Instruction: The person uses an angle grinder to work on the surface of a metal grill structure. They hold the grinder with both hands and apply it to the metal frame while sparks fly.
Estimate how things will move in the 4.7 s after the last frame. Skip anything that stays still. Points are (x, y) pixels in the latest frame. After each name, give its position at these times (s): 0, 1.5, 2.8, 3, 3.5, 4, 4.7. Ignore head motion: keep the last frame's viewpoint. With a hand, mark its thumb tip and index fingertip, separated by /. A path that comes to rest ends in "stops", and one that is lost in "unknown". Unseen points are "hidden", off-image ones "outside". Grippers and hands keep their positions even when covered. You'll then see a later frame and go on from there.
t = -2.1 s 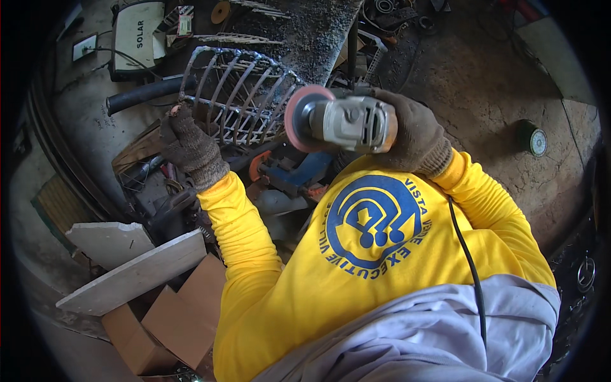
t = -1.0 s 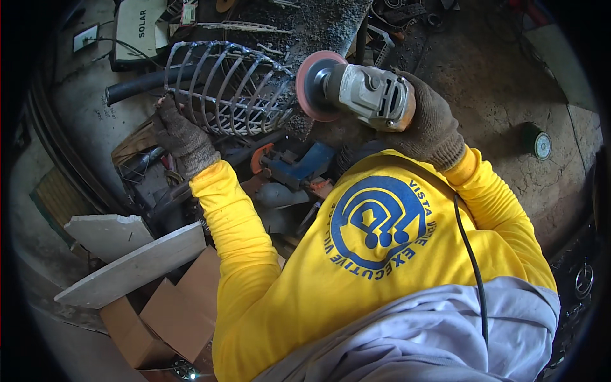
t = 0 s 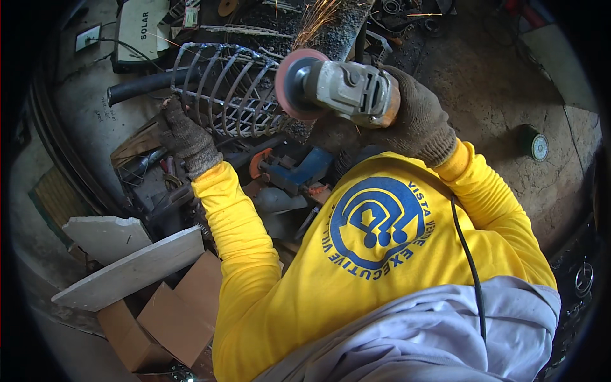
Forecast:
angle grinder with red disc: (342, 89) (341, 107) (338, 98) (332, 117) (342, 107) (358, 107) (361, 96)
curved welded metal grill: (229, 90) (233, 94) (229, 80) (232, 83) (239, 84) (253, 81) (245, 83)
left hand: (166, 99)/(181, 103) (170, 108)/(184, 108) (169, 91)/(180, 89) (167, 95)/(180, 92) (174, 98)/(183, 93) (185, 99)/(188, 94) (181, 102)/(184, 98)
right hand: (368, 132)/(378, 70) (372, 139)/(381, 75) (357, 145)/(374, 82) (355, 151)/(373, 86) (385, 144)/(385, 85) (403, 147)/(398, 79) (404, 136)/(400, 71)

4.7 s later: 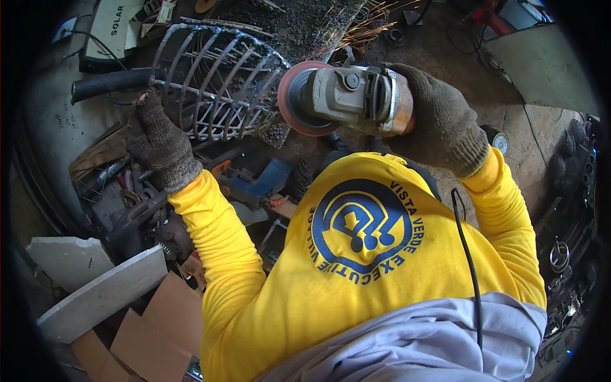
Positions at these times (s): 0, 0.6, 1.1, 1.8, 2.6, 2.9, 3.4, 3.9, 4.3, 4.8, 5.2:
angle grinder with red disc: (346, 96) (336, 103) (332, 113) (330, 117) (345, 118) (345, 113) (344, 110) (345, 106) (344, 101) (344, 99) (350, 90)
curved welded metal grill: (219, 82) (205, 90) (201, 93) (209, 92) (228, 87) (219, 88) (219, 83) (218, 78) (222, 73) (219, 73) (217, 77)
left hand: (149, 100)/(152, 97) (131, 105)/(148, 108) (130, 106)/(143, 106) (138, 109)/(148, 107) (155, 105)/(161, 107) (148, 106)/(155, 105) (148, 99)/(154, 96) (144, 85)/(150, 83) (151, 73)/(155, 72) (153, 73)/(154, 73) (146, 77)/(152, 75)
right hand: (388, 137)/(387, 73) (363, 143)/(367, 81) (359, 150)/(365, 93) (378, 149)/(375, 85) (393, 155)/(389, 86) (392, 141)/(388, 73) (392, 140)/(388, 71) (394, 126)/(386, 65) (393, 126)/(387, 61) (395, 124)/(387, 60) (385, 130)/(387, 67)

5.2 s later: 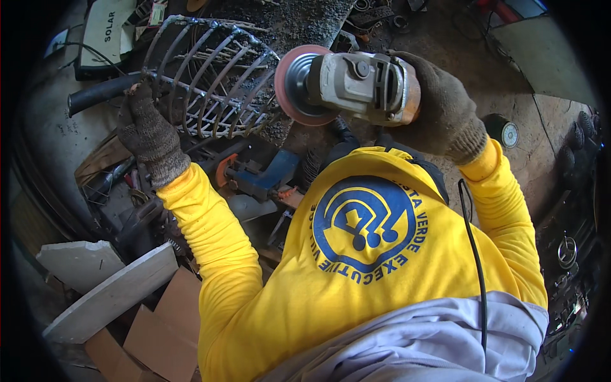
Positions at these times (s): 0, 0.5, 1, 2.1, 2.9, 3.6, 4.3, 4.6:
angle grinder with red disc: (349, 85) (333, 93) (322, 99) (355, 111) (366, 101) (352, 109) (371, 106) (368, 93)
curved welded metal grill: (211, 77) (197, 93) (191, 102) (233, 85) (230, 85) (229, 88) (238, 86) (227, 86)
left hand: (138, 86)/(144, 82) (127, 109)/(140, 109) (130, 123)/(141, 121) (162, 104)/(159, 107) (158, 108)/(158, 110) (165, 109)/(159, 113) (163, 106)/(165, 107) (158, 108)/(158, 111)
right hand: (388, 126)/(388, 58) (367, 142)/(365, 70) (361, 148)/(356, 74) (409, 143)/(402, 69) (416, 142)/(406, 69) (409, 145)/(397, 69) (423, 149)/(413, 76) (406, 136)/(406, 67)

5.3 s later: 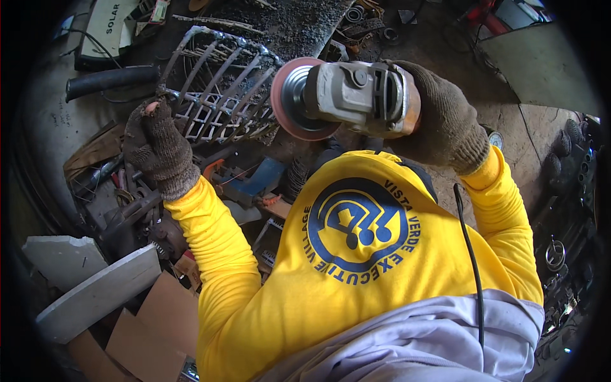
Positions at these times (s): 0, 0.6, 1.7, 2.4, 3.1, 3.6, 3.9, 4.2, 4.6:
angle grinder with red disc: (347, 95) (348, 100) (355, 100) (324, 93) (325, 105) (317, 107) (323, 104) (322, 105) (322, 124)
curved welded metal grill: (221, 86) (229, 83) (222, 88) (202, 95) (185, 106) (204, 94) (203, 96) (202, 99) (208, 102)
left hand: (156, 102)/(158, 106) (163, 95)/(161, 99) (154, 106)/(154, 109) (143, 110)/(149, 113) (150, 122)/(131, 126) (143, 115)/(149, 118) (145, 119)/(152, 123) (142, 121)/(151, 124) (143, 125)/(152, 128)
right hand: (389, 138)/(390, 69) (402, 129)/(391, 57) (391, 138)/(389, 74) (354, 138)/(363, 72) (353, 145)/(360, 83) (354, 149)/(361, 78) (360, 150)/(365, 82) (359, 150)/(363, 84) (361, 158)/(363, 90)

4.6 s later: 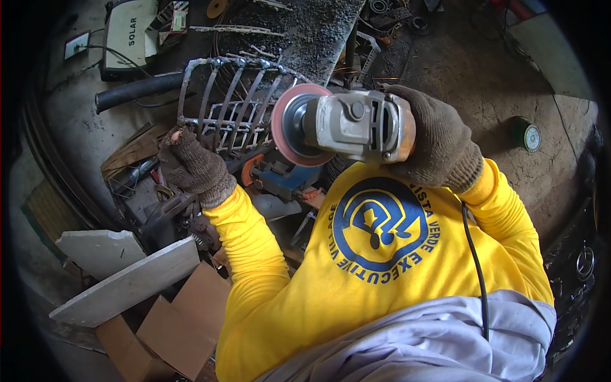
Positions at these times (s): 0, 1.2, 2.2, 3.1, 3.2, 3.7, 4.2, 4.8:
angle grinder with red disc: (346, 124) (355, 108) (332, 108) (334, 114) (339, 102) (335, 119) (367, 89) (391, 94)
curved welded metal grill: (236, 105) (226, 117) (225, 106) (228, 103) (230, 104) (231, 100) (242, 88) (279, 73)
left hand: (174, 131)/(183, 132) (184, 137)/(168, 143) (176, 136)/(179, 132) (174, 134)/(185, 130) (174, 132)/(186, 130) (178, 131)/(181, 129) (170, 98)/(179, 100) (243, 29)/(247, 25)
right hand: (388, 158)/(385, 87) (389, 148)/(388, 82) (376, 148)/(375, 75) (377, 153)/(379, 80) (377, 148)/(380, 74) (379, 158)/(376, 86) (396, 142)/(404, 72) (408, 140)/(420, 89)

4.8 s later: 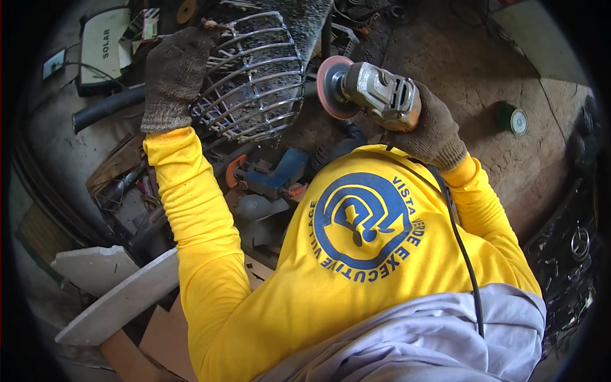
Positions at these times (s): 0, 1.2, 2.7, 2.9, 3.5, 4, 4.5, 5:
angle grinder with red disc: (369, 90) (355, 101) (353, 102) (353, 102) (364, 96) (363, 98) (360, 99) (366, 93)
curved welded metal grill: (250, 76) (265, 75) (265, 75) (264, 76) (270, 75) stops
left hand: (210, 34)/(214, 29) (243, 13)/(228, 15) (248, 15)/(228, 19) (246, 16)/(229, 19) (249, 16)/(235, 17) (256, 13)/(236, 21) (252, 15)/(233, 20) (254, 18)/(234, 17)
right hand: (389, 136)/(399, 83) (368, 141)/(382, 94) (369, 137)/(382, 92) (369, 137)/(382, 91) (384, 135)/(395, 86) (382, 134)/(393, 87) (380, 133)/(391, 88) (383, 134)/(396, 86)

